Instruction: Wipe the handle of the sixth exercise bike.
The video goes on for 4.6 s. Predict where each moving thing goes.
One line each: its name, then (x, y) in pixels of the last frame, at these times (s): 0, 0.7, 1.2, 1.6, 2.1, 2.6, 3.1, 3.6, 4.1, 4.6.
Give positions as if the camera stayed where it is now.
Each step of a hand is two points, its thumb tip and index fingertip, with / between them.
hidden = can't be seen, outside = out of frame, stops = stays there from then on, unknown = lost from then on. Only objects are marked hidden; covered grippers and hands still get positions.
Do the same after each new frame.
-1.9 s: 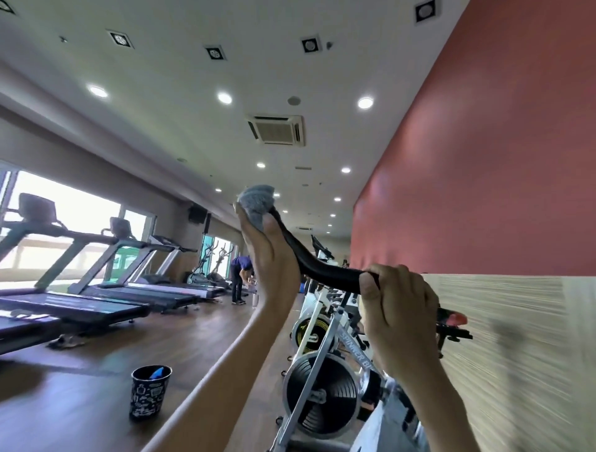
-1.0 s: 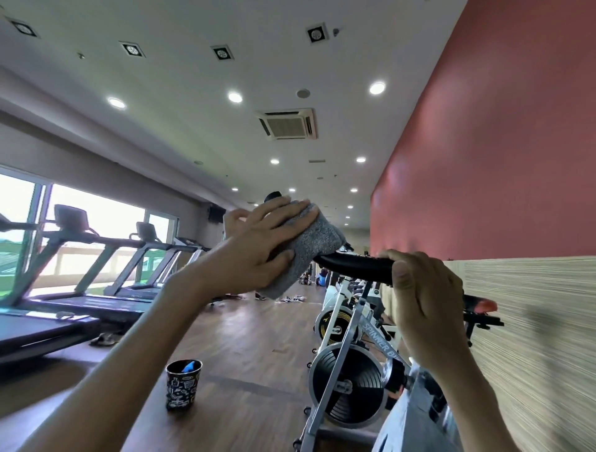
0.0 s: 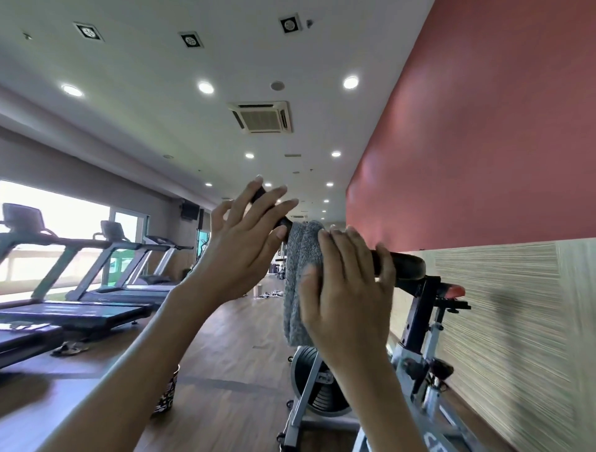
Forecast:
gray cloth: (302, 275) (355, 268) (395, 265) (414, 278) (410, 276) (405, 276) (409, 277) (397, 266) (347, 264) (346, 276)
left hand: (280, 221)/(291, 199) (284, 223)/(294, 209) (307, 240)/(299, 232) (352, 249)/(333, 250) (357, 249)/(339, 257) (360, 252)/(353, 272) (367, 257)/(346, 267) (301, 233)/(300, 213) (295, 224)/(296, 227) (291, 232)/(298, 233)
right hand: (316, 262)/(325, 234) (352, 263)/(372, 239) (411, 253)/(415, 239) (431, 270)/(429, 244) (427, 275)/(426, 251) (412, 276)/(421, 260) (422, 278)/(432, 256) (372, 269)/(417, 258) (342, 257)/(368, 232) (336, 234)/(355, 261)

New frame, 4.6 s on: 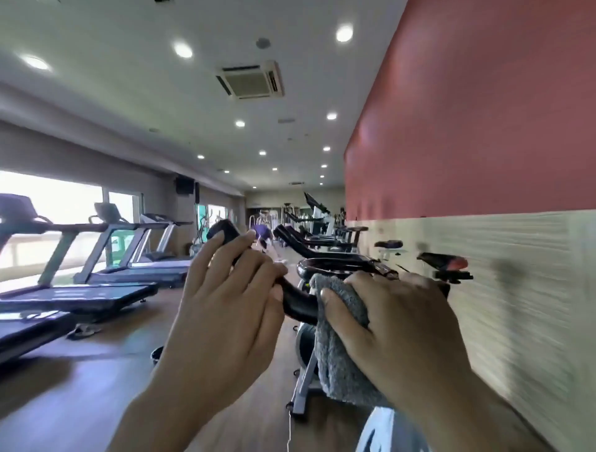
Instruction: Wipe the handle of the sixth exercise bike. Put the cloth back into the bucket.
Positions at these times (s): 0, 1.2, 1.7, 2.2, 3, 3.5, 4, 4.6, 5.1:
gray cloth: (341, 340) (317, 312) (377, 317) (400, 308) (345, 302) (336, 282) outside (84, 377) (18, 307)
left hand: (269, 286)/(280, 276) (247, 249)/(257, 248) (283, 281)/(278, 300) (301, 287)/(299, 309) (228, 251)/(227, 225) (217, 297)/(214, 272) outside outside outside
right hand: (327, 287)/(353, 312) (322, 286)/(331, 291) (379, 308)/(395, 298) (402, 303)/(426, 280) (345, 295)/(352, 299) (346, 289)/(344, 259) (288, 400)/(287, 391) (90, 359)/(98, 353) (25, 298)/(28, 293)

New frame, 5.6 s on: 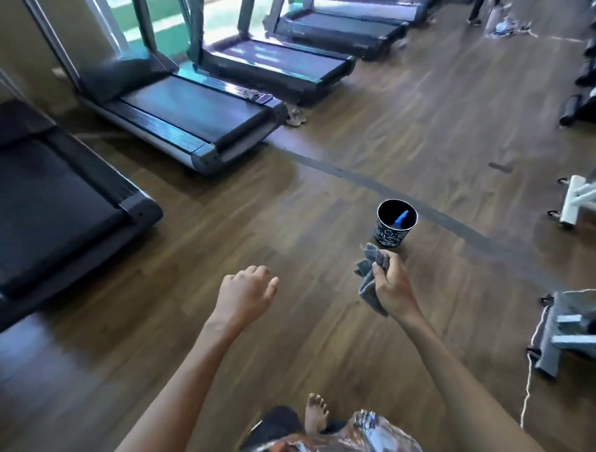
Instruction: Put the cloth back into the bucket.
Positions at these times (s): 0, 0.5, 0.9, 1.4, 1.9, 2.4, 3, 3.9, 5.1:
gray cloth: (372, 278) (352, 161) (394, 134) (426, 114) (427, 95) (434, 81) (429, 81) (402, 127) (385, 202)
left hand: (274, 278)/(267, 277) (299, 147)/(294, 152) (359, 109)/(357, 114) (411, 92)/(413, 97) (430, 89)/(429, 97) (424, 87)/(428, 79) (428, 74)/(430, 74) (405, 124)/(405, 121) (387, 196)/(390, 200)
right hand: (376, 266)/(374, 257) (351, 151)/(352, 150) (398, 130)/(401, 126) (433, 110)/(437, 112) (435, 88)/(440, 98) (439, 76)/(447, 79) (433, 87)/(444, 87) (401, 131)/(409, 139) (380, 202)/(383, 209)

